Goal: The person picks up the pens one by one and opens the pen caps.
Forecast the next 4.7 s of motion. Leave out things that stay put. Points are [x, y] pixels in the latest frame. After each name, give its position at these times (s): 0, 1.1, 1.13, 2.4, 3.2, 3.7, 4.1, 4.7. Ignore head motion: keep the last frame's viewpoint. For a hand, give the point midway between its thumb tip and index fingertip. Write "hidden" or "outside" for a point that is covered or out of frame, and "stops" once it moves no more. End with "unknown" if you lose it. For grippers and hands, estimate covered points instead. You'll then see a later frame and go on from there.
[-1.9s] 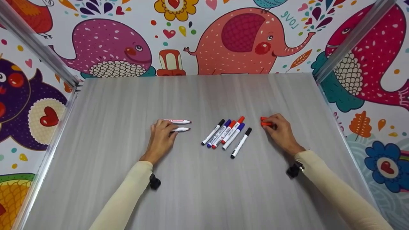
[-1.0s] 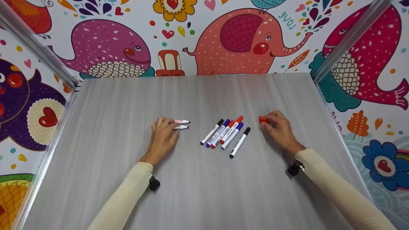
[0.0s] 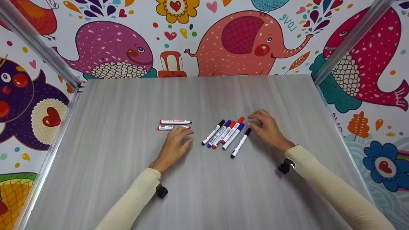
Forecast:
white marker with black end: [212, 134] [212, 134] [212, 134] [212, 134] [211, 134] [211, 134] [213, 136] [218, 148]
left hand: [193, 139] [201, 143] [201, 143] [204, 144] [205, 145] [205, 145] [207, 146] [216, 156]
right hand: [247, 125] [232, 128] [232, 128] [224, 126] [223, 127] [222, 127] [224, 126] [224, 133]

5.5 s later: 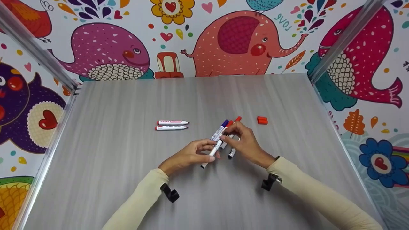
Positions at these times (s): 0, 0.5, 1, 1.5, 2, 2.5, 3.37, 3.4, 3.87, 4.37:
right hand: [223, 138] [221, 143] [220, 148] [217, 151] [218, 151] [220, 152] [219, 151] [219, 152] [220, 153] [228, 148]

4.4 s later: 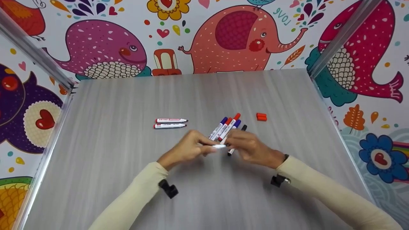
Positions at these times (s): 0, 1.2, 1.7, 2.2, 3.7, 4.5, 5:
white marker with black end: [215, 147] [179, 139] [176, 139] [175, 139] [174, 140] [174, 137] [175, 135]
black marker cap: hidden [250, 129] [256, 129] [258, 130] [262, 128] [263, 124] [263, 124]
left hand: [215, 150] [184, 143] [179, 143] [178, 143] [176, 143] [176, 140] [176, 138]
right hand: [227, 146] [247, 134] [252, 134] [254, 134] [259, 132] [259, 128] [259, 128]

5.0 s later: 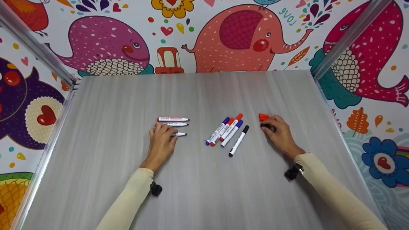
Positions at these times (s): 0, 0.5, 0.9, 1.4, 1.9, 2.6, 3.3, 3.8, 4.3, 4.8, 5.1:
left hand: [178, 137] [178, 135] [178, 135] [179, 134] [186, 137] [197, 141] [205, 144] [205, 144] stops
right hand: [261, 129] [261, 128] [261, 127] [260, 126] [258, 125] [247, 125] [235, 127] [231, 126] [228, 125] stops

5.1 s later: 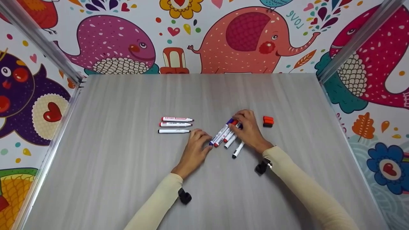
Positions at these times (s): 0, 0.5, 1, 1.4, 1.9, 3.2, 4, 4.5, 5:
white marker with blue end: [219, 133] [219, 133] [220, 132] [225, 139] [226, 147] [217, 150] [216, 148] stops
blue marker cap: [230, 121] [231, 121] [232, 118] [233, 120] [230, 126] [233, 138] [235, 145] [236, 145] hidden
left hand: [212, 146] [212, 146] [212, 144] [218, 148] [224, 154] [223, 154] [223, 154] [225, 152] [225, 150]
right hand: [230, 125] [230, 124] [231, 121] [231, 123] [227, 130] [225, 144] [224, 152] stops

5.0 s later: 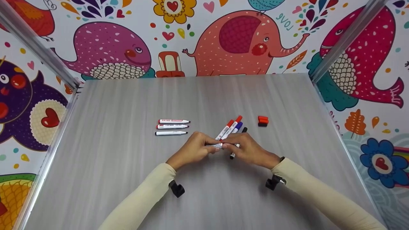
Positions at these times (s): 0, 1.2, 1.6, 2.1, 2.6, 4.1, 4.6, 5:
white marker with blue end: [214, 146] [193, 141] [191, 141] [186, 143] [180, 144] [176, 141] stops
blue marker cap: hidden [248, 130] [248, 131] [248, 132] [250, 133] [263, 132] stops
left hand: [221, 150] [199, 145] [196, 146] [190, 146] [184, 149] [178, 144] stops
right hand: [220, 149] [243, 135] [244, 136] [243, 137] [246, 139] [260, 136] stops

